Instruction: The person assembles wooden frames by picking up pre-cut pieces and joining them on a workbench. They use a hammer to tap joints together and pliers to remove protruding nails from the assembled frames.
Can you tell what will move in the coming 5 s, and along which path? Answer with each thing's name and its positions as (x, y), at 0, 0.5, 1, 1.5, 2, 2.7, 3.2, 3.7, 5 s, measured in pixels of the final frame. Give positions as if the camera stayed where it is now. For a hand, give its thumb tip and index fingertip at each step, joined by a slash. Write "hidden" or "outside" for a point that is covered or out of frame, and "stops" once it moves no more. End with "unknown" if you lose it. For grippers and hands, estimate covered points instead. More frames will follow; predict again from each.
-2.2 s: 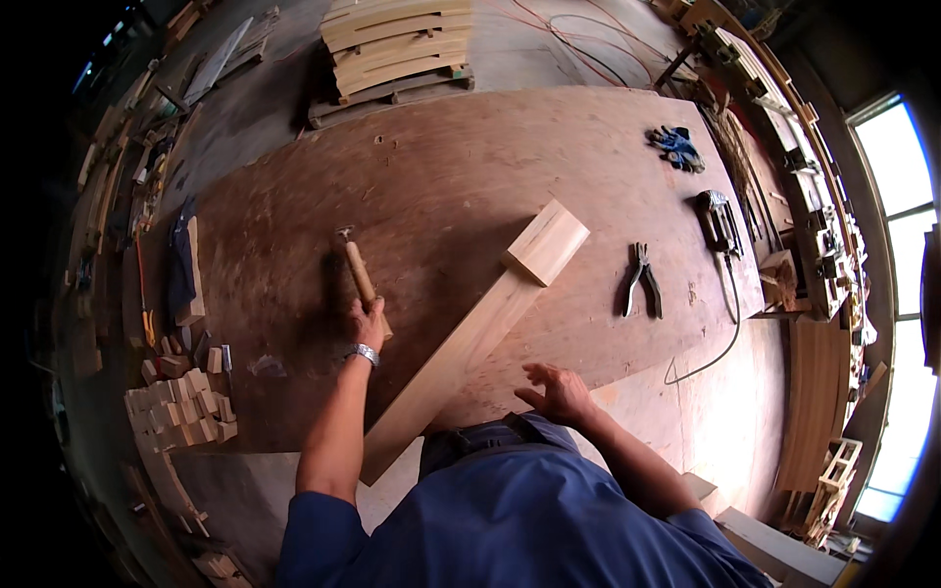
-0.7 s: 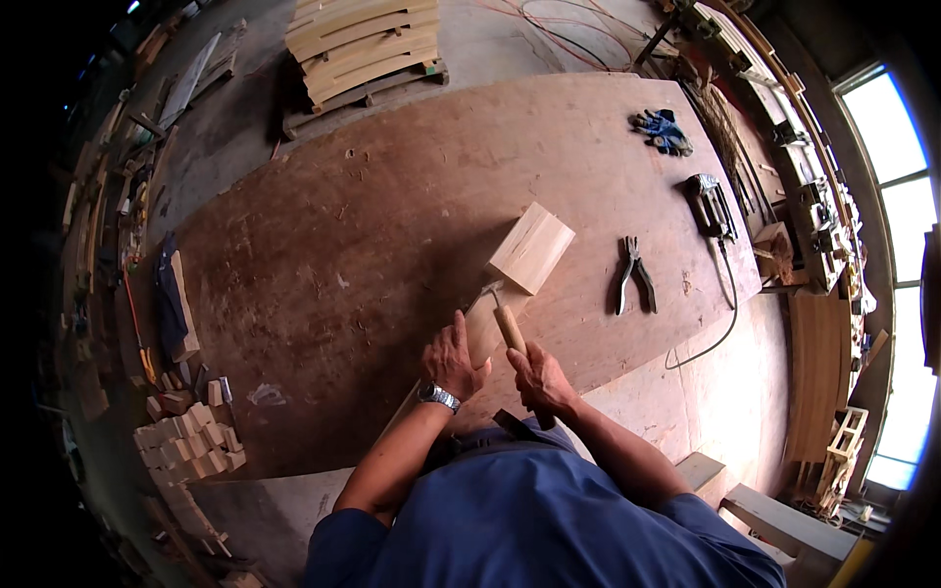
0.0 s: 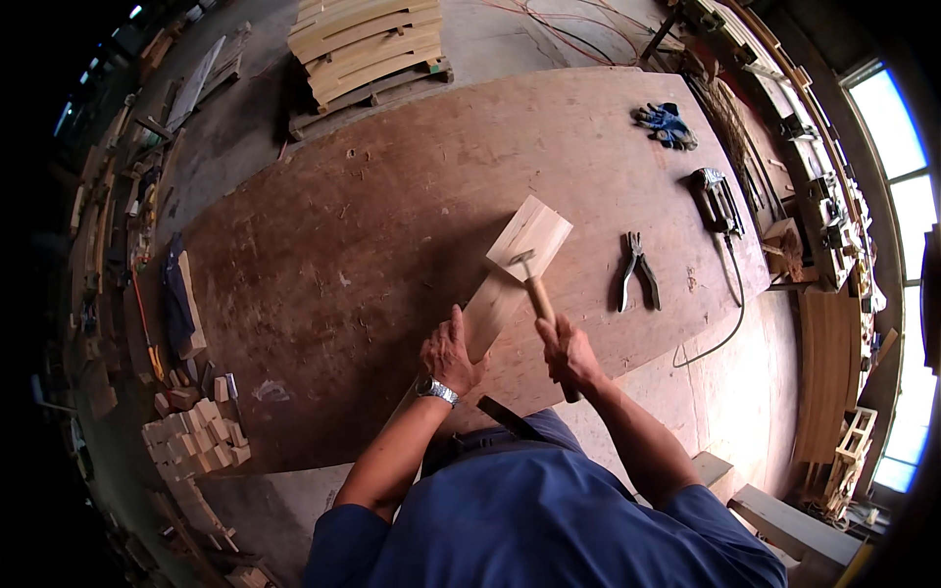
wooden-handled hammer: (544, 312) (548, 274) (550, 276) (540, 337) (618, 355) (606, 394) (632, 377) (683, 285) (678, 302)
metal pliers: (637, 268) (637, 268) (637, 268) (637, 268) (637, 268) (637, 268) (637, 268) (637, 268) (590, 409)
curved wooden leg with block end: (478, 326) (479, 328) (481, 326) (480, 326) (493, 351) (518, 364) (450, 334) (418, 318) (438, 297)
left hand: (482, 354)/(454, 304) (482, 353)/(455, 303) (482, 353)/(455, 304) (484, 353)/(454, 303) (505, 377)/(496, 326) (510, 394)/(487, 356) (451, 357)/(439, 326) (429, 329)/(423, 288) (428, 300)/(452, 281)
right hand: (542, 314)/(549, 330) (540, 279)/(548, 299) (543, 282)/(550, 300) (544, 343)/(557, 354) (612, 360)/(610, 374) (604, 401)/(607, 416) (628, 379)/(626, 391) (633, 289)/(660, 271) (593, 433)/(595, 436)

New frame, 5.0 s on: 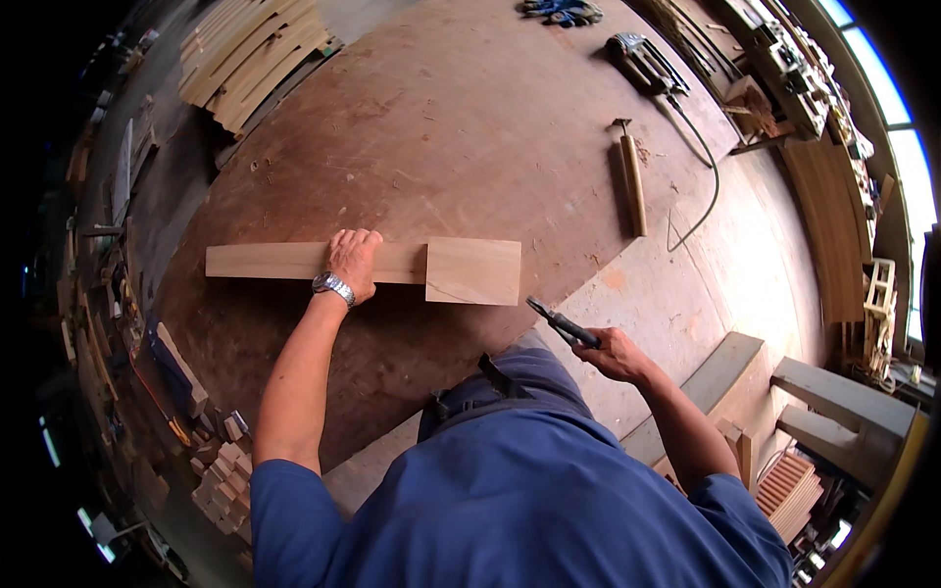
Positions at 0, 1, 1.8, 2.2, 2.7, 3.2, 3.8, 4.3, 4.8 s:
metal pliers: (563, 325) (546, 333) (513, 351) (577, 352) (566, 343) (570, 346) (577, 339) (583, 324) (551, 364)
curved wooden leg with block end: (368, 263) (369, 262) (371, 260) (375, 261) (399, 285) stops
left hand: (363, 270)/(377, 242) (363, 269)/(372, 243) (367, 270)/(375, 242) (363, 279)/(371, 243) (399, 300)/(405, 265) (398, 298)/(404, 265) (396, 300)/(403, 266) stops
right hand: (577, 349)/(583, 351) (552, 348)/(545, 373) (505, 362)/(488, 370) (561, 361)/(541, 365) (556, 366)/(556, 366) (567, 373)/(568, 370) (584, 360)/(583, 353) (598, 344)/(602, 341) (553, 374)/(531, 393)

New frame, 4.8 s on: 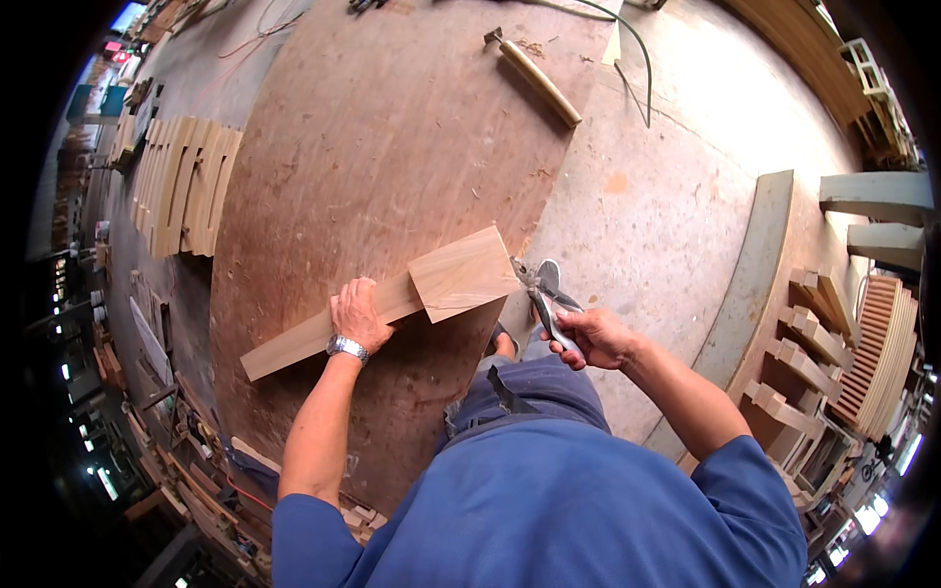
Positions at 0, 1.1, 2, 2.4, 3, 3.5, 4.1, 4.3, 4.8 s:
metal pliers: (543, 301) (554, 261) (567, 244) (568, 262) (553, 308) (605, 290) (514, 317) (511, 311) (471, 302)
curved wooden leg with block end: (381, 303) (385, 304) (368, 319) (370, 319) (395, 320) (418, 294) stops
left hand: (387, 319)/(373, 286) (386, 315)/(377, 288) (394, 317)/(382, 291) (401, 319)/(387, 295) (412, 326)/(397, 302) (457, 292)/(433, 266) (463, 278)/(449, 251) (465, 277)/(448, 251) (450, 292)/(429, 259)
right hand: (559, 309)/(547, 339) (576, 288)/(576, 281) (600, 259)/(599, 251) (592, 282)/(600, 296) (558, 329)/(536, 348) (596, 313)/(586, 315) (519, 345)/(508, 352) (514, 332)/(496, 342) (456, 297)/(432, 313)

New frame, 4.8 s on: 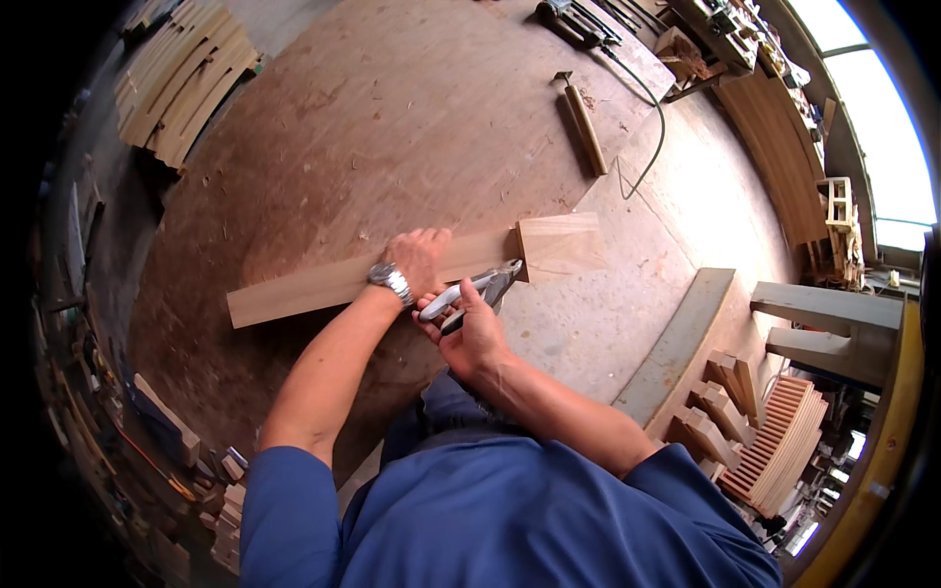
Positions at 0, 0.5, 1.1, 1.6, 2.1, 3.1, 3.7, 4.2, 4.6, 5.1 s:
metal pliers: (481, 290) (519, 302) (567, 322) (509, 288) (477, 271) (565, 325) (597, 388) (587, 367) (581, 348) (613, 299)
curved wooden leg with block end: (418, 266) (414, 265) (416, 266) (414, 266) (411, 267) (413, 265) (372, 255) (234, 323) (199, 373) (222, 300)
left hand: (447, 279)/(440, 240) (438, 280)/(421, 250) (436, 278)/(421, 251) (437, 279)/(421, 249) (425, 273)/(419, 250) (437, 282)/(421, 253) (405, 256)/(381, 229) (268, 318)/(216, 314) (316, 420)/(261, 423) (313, 351)/(261, 359)
right hand: (469, 281)/(437, 290) (519, 312)/(497, 338) (569, 350)/(575, 361) (507, 309)/(486, 322) (487, 261)/(449, 271) (584, 350)/(579, 373) (598, 409)/(599, 411) (591, 393)/(594, 391) (588, 366)/(591, 375) (601, 314)/(599, 322)

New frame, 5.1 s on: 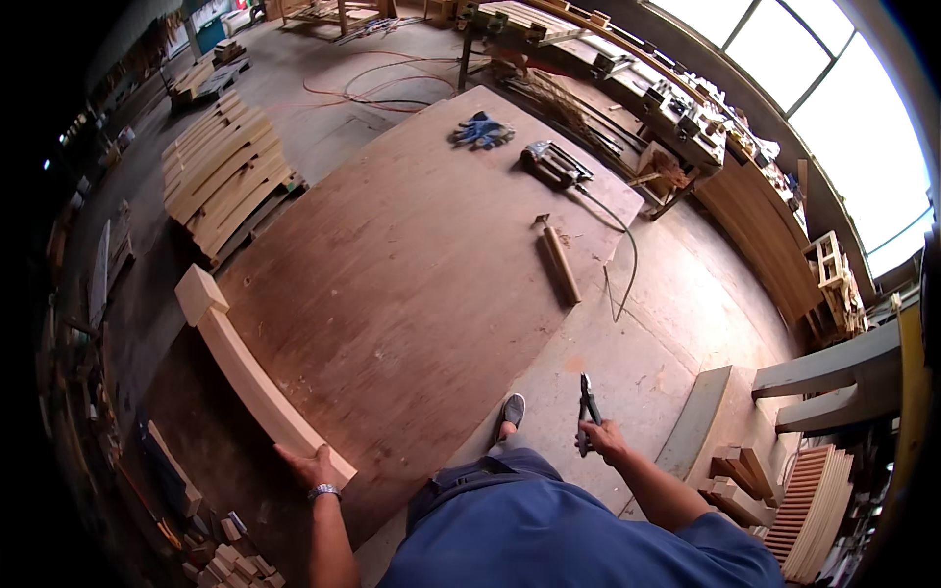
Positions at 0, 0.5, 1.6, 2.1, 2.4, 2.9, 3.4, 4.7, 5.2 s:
wooden-handled hammer: (559, 259) (559, 259) (575, 223) stops
metal pliers: (588, 407) (582, 299) (535, 258) stops
left hand: (321, 447)/(274, 445) (344, 490)/(299, 494) (429, 495)/(420, 490) (435, 451)/(436, 455) (494, 416)/(495, 412) (490, 442)/(479, 441) (492, 488)/(486, 487) (523, 525)/(519, 525) (566, 534)/(559, 531)
right hand: (580, 423)/(580, 431) (575, 316)/(587, 330) (600, 252)/(600, 244) (602, 317)/(605, 310) (569, 505)/(572, 511) (532, 575)/(523, 578) outside outside outside

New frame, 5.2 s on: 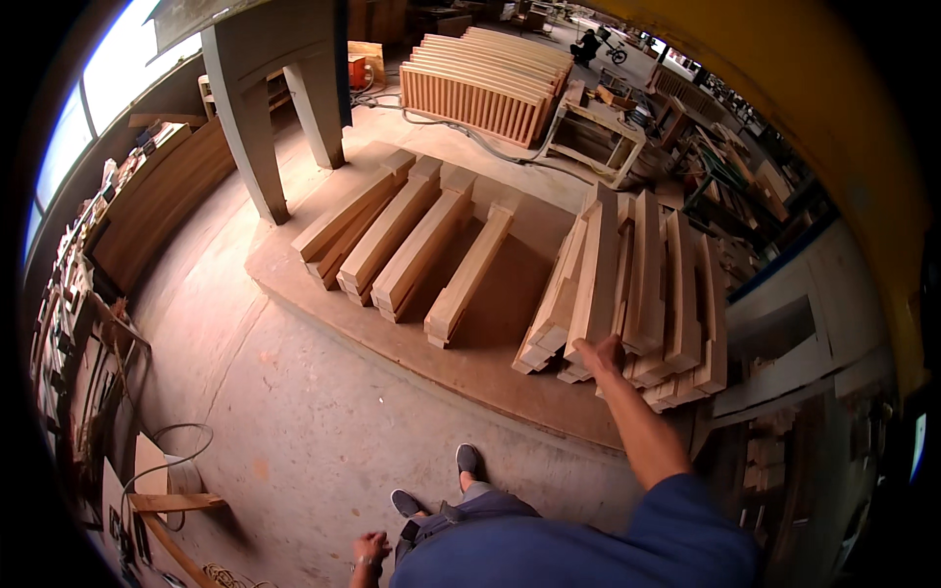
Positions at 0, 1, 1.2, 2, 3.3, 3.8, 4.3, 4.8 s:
curved wooden leg with block end: (595, 276) (537, 358) (541, 347) (350, 462) outside outside outside outside
left hand: (385, 534)/(385, 538) (492, 457)/(476, 429) (491, 459)/(468, 433) outside outside outside outside outside
right hand: (578, 345)/(604, 341) (551, 371)/(533, 386) (563, 316)/(541, 326) (310, 507)/(311, 503) outside outside outside/(199, 583) (147, 527)/(141, 521)

